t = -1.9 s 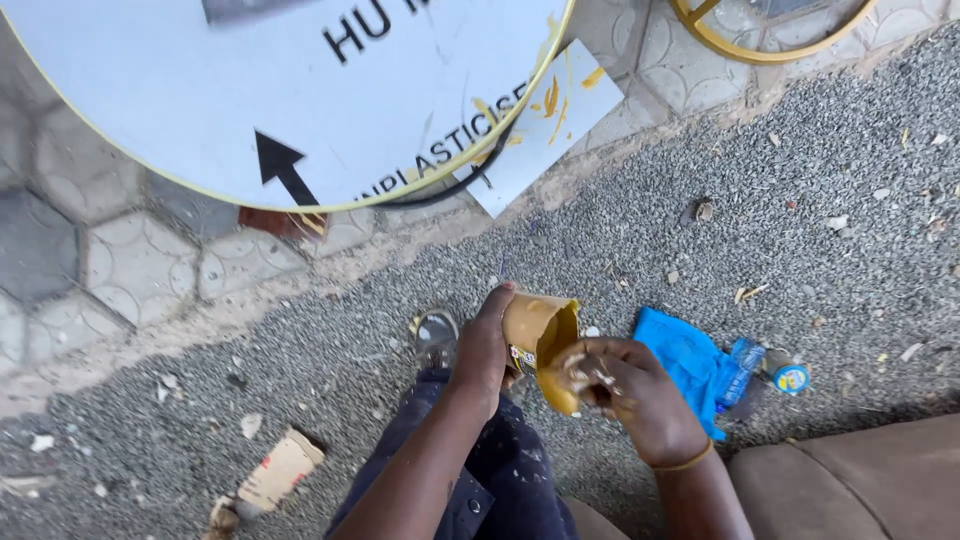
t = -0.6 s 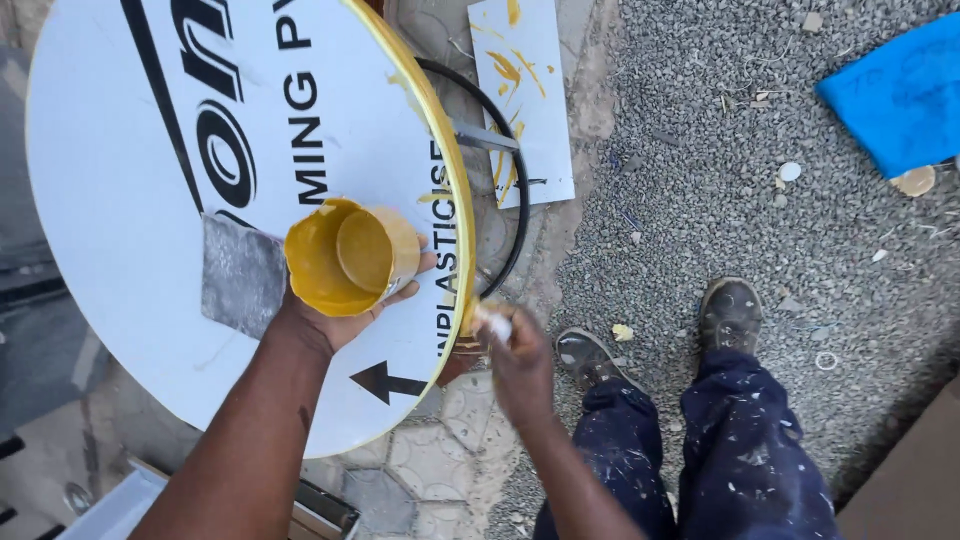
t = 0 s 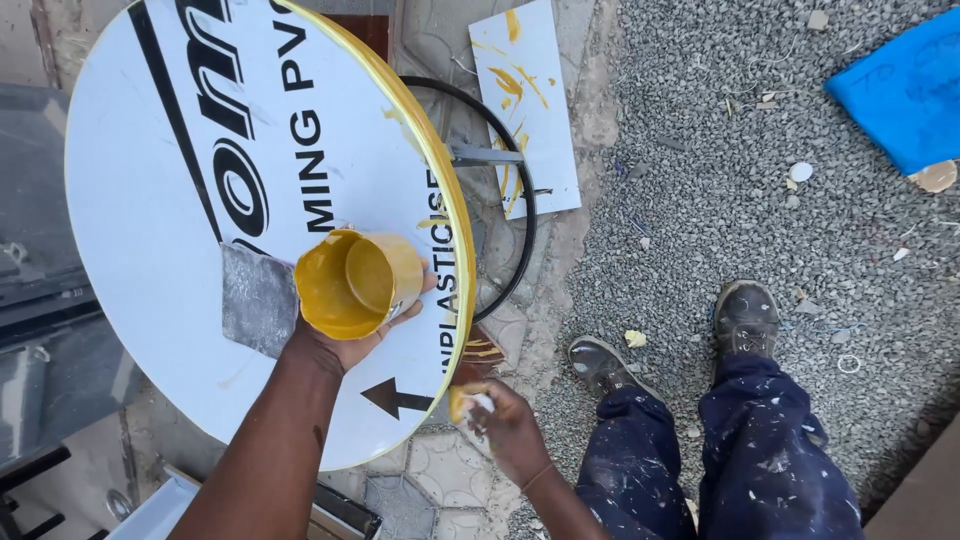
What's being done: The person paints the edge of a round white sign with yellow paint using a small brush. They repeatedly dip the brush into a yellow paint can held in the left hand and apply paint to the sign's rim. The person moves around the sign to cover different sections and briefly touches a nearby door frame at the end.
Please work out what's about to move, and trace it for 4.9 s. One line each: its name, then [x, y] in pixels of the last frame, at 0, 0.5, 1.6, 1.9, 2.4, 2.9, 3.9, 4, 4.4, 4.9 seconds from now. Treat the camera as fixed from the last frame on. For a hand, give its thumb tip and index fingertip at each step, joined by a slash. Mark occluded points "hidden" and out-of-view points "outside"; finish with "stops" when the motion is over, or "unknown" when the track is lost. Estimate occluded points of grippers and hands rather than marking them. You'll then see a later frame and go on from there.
yellow paint can: [358, 283] [366, 285] [363, 286] [360, 287] [366, 276] [366, 268] [367, 255] [366, 254] stops
small paint-soaked white sponge: [468, 403] [472, 190] [478, 354] [485, 318] [495, 275] [510, 213] [498, 308] [483, 366] [491, 334] [440, 440]
left hand: [338, 239]/[382, 241] [335, 209]/[385, 238] [340, 215]/[390, 239] [337, 221]/[388, 243] [339, 223]/[391, 239] [346, 229]/[395, 246] [353, 234]/[395, 247] stops
right hand: [461, 399]/[459, 400] [463, 171]/[447, 171] [479, 344]/[461, 344] [496, 308]/[479, 314] [499, 275]/[485, 268] [504, 224]/[509, 204] [487, 310]/[487, 303] [469, 369]/[475, 361] [481, 343]/[486, 330] [433, 447]/[443, 430]

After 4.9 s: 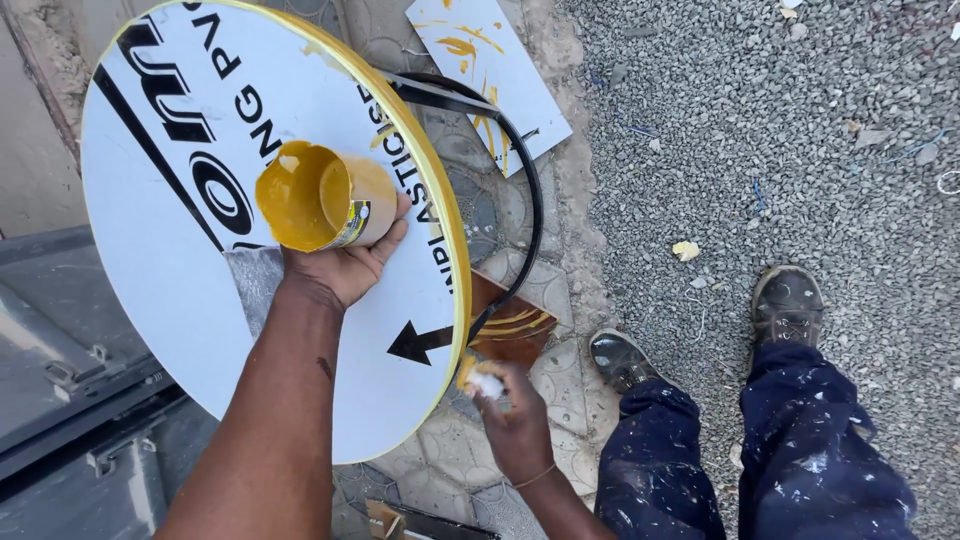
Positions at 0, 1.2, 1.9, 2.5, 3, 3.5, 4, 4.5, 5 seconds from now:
yellow paint can: [326, 197] [330, 205] [328, 199] [344, 218] [558, 405] [605, 480] outside outside [506, 514]
small paint-soaked white sponge: [478, 380] [497, 187] [476, 369] [597, 364] [592, 520] [617, 505] outside outside outside
left hand: [311, 179]/[361, 183] [316, 183]/[364, 191] [312, 182]/[363, 188] [305, 222]/[356, 188] [477, 352]/[540, 351] [518, 439]/[586, 409] [515, 510]/[588, 468] outside/[626, 529] [441, 497]/[487, 473]
right hand: [472, 387]/[480, 370] [507, 182]/[489, 195] [474, 364]/[465, 359] [592, 373]/[583, 356] outside/[598, 502] [612, 525]/[623, 494] outside outside outside

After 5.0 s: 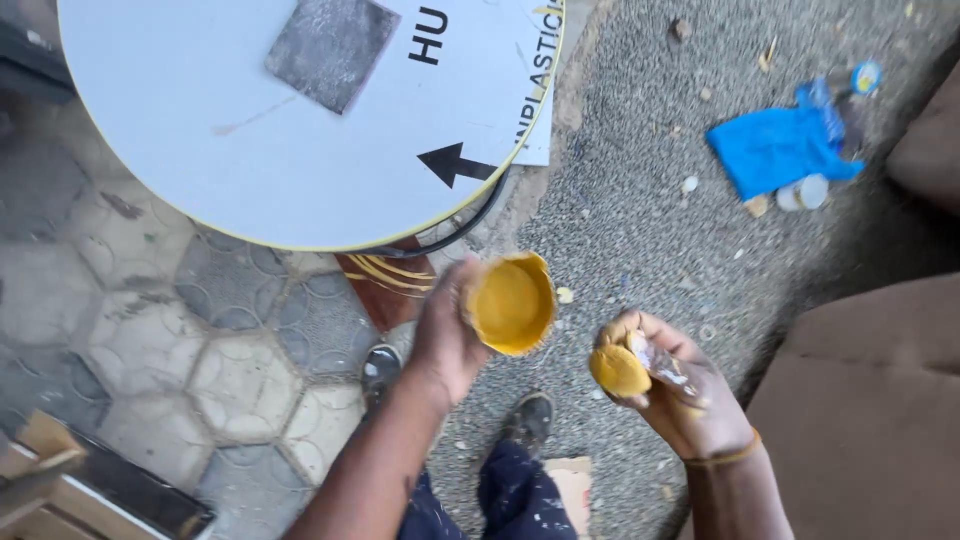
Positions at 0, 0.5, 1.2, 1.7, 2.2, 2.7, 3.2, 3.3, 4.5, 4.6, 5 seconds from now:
yellow paint can: [510, 303] [396, 171] [400, 176] [392, 177] [387, 177] [394, 180] [384, 177] [383, 177] [389, 191] [383, 189] [376, 182]
small paint-soaked white sponge: [626, 366] [478, 255] [398, 263] [488, 223] [455, 242] [495, 218] [462, 241] [516, 197] [534, 165] [504, 195] [359, 262]
left hand: [467, 260]/[502, 271] [419, 131]/[428, 156] [438, 132]/[434, 171] [429, 126]/[429, 176] [425, 130]/[421, 177] [432, 128]/[430, 179] [420, 126]/[416, 175] [417, 127]/[417, 175] [427, 133]/[416, 173] [421, 136]/[416, 178] [417, 132]/[404, 169]
right hand: [642, 348]/[607, 348] [478, 261]/[490, 250] [395, 257]/[396, 259] [490, 209]/[484, 218] [451, 235]/[451, 234] [498, 206]/[493, 208] [457, 242]/[458, 232] [513, 195]/[517, 187] [551, 161]/[544, 162] [525, 188]/[511, 185] [365, 256]/[362, 248]

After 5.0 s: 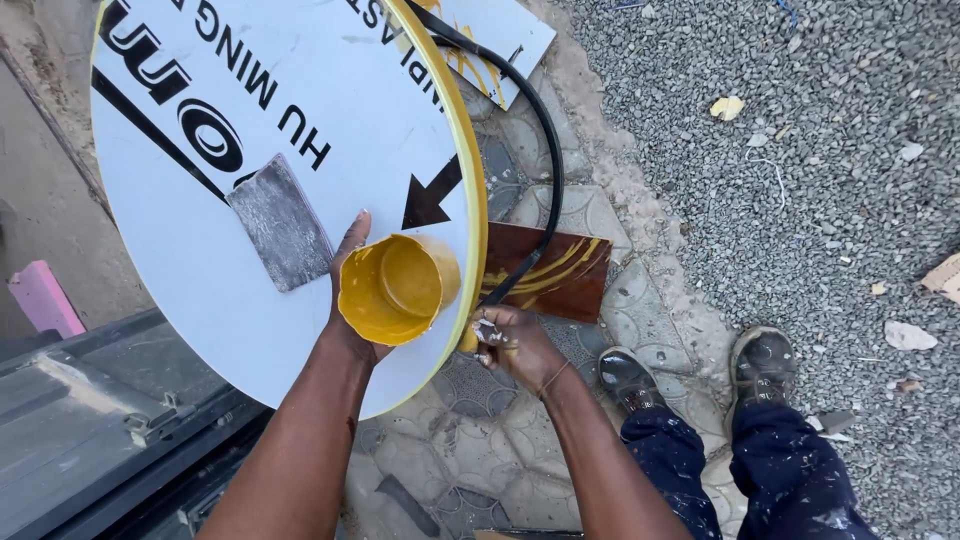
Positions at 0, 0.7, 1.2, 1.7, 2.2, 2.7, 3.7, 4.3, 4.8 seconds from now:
yellow paint can: [398, 288] [395, 282] [394, 289] [397, 287] [404, 283] [416, 280] [387, 288] stops
small paint-soaked white sponge: [477, 336] [492, 309] [469, 350] [455, 373] [513, 195] [539, 304] [383, 288] [363, 290] [363, 304]
left hand: [366, 224]/[411, 245] [365, 217]/[414, 238] [366, 209]/[411, 246] [370, 221]/[414, 244] [357, 212]/[411, 231] [341, 227]/[407, 228] [299, 256]/[376, 258] stops
right hand: [476, 327]/[468, 323] [484, 308]/[490, 301] [467, 346]/[470, 344] [454, 365]/[457, 366] [517, 169]/[499, 178] [530, 326]/[542, 290] [384, 302]/[372, 276] [350, 281]/[369, 286] [350, 295]/[358, 290]

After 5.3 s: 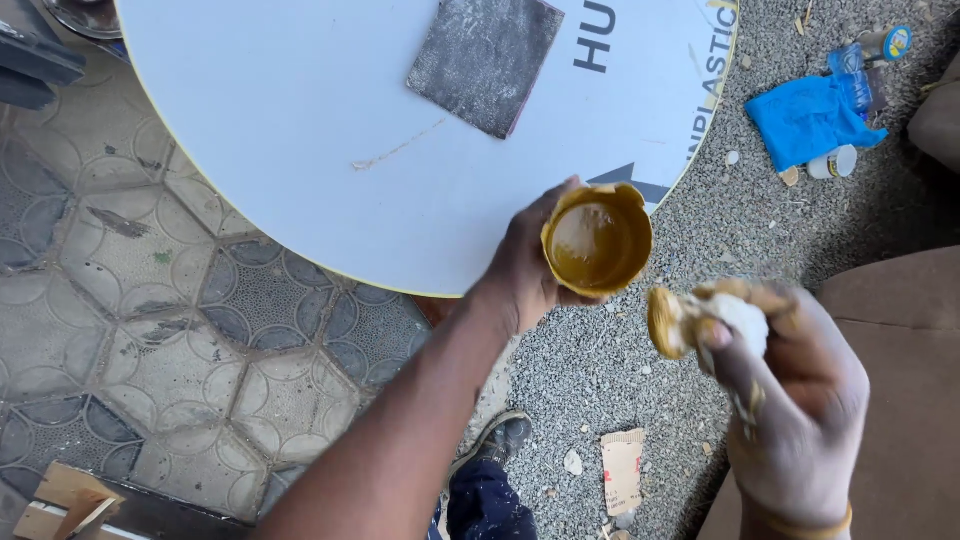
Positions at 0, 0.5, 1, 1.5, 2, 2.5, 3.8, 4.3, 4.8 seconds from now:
yellow paint can: [597, 240] [650, 349] [643, 366] [630, 381] [614, 381] [595, 384] [605, 307] [532, 240] [587, 288]
small paint-soaked white sponge: [696, 324] [655, 346] [657, 367] [653, 389] [652, 408] [636, 436] [762, 468] [544, 357] [479, 323]
left hand: [572, 182]/[610, 211] [627, 272]/[664, 307] [615, 297]/[640, 325] [590, 310]/[613, 334] [572, 315]/[599, 332] [557, 311]/[569, 348] [626, 248]/[651, 308] [593, 205]/[565, 260] [647, 257]/[615, 287]
right hand: [712, 325]/[712, 301] [667, 367]/[675, 343] [671, 375]/[671, 357] [641, 405]/[653, 372] [678, 391]/[665, 398] [647, 395]/[628, 397] [794, 465]/[753, 448] [542, 365]/[548, 344] [483, 323]/[485, 316]

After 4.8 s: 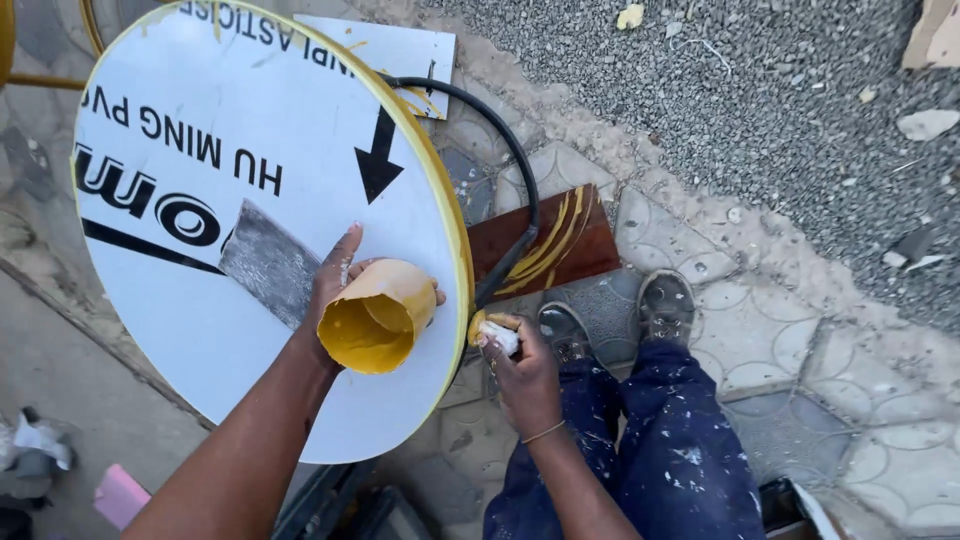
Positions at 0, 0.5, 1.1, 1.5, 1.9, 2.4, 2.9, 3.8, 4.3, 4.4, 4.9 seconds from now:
small paint-soaked white sponge: [490, 333] [477, 163] [493, 337] [473, 197] [401, 64] [502, 293] [486, 264] [494, 270] [510, 291] [523, 278] [496, 328]
left hand: [377, 221]/[395, 272] [360, 204]/[401, 266] [342, 221]/[417, 262] [355, 205]/[384, 270] [339, 237]/[406, 277] [346, 215]/[363, 280] [332, 221]/[409, 276] [351, 207]/[378, 278] [353, 204]/[378, 273] [355, 205]/[375, 274] [341, 226]/[380, 288]
right hand: [484, 335]/[494, 317] [458, 164]/[465, 165] [491, 345]/[490, 334] [470, 199]/[466, 182] [400, 66]/[395, 68] [512, 292]/[502, 288] [489, 251]/[478, 264] [490, 278]/[484, 272] [501, 297]/[505, 288] [514, 280]/[519, 277] [487, 323]/[488, 325]

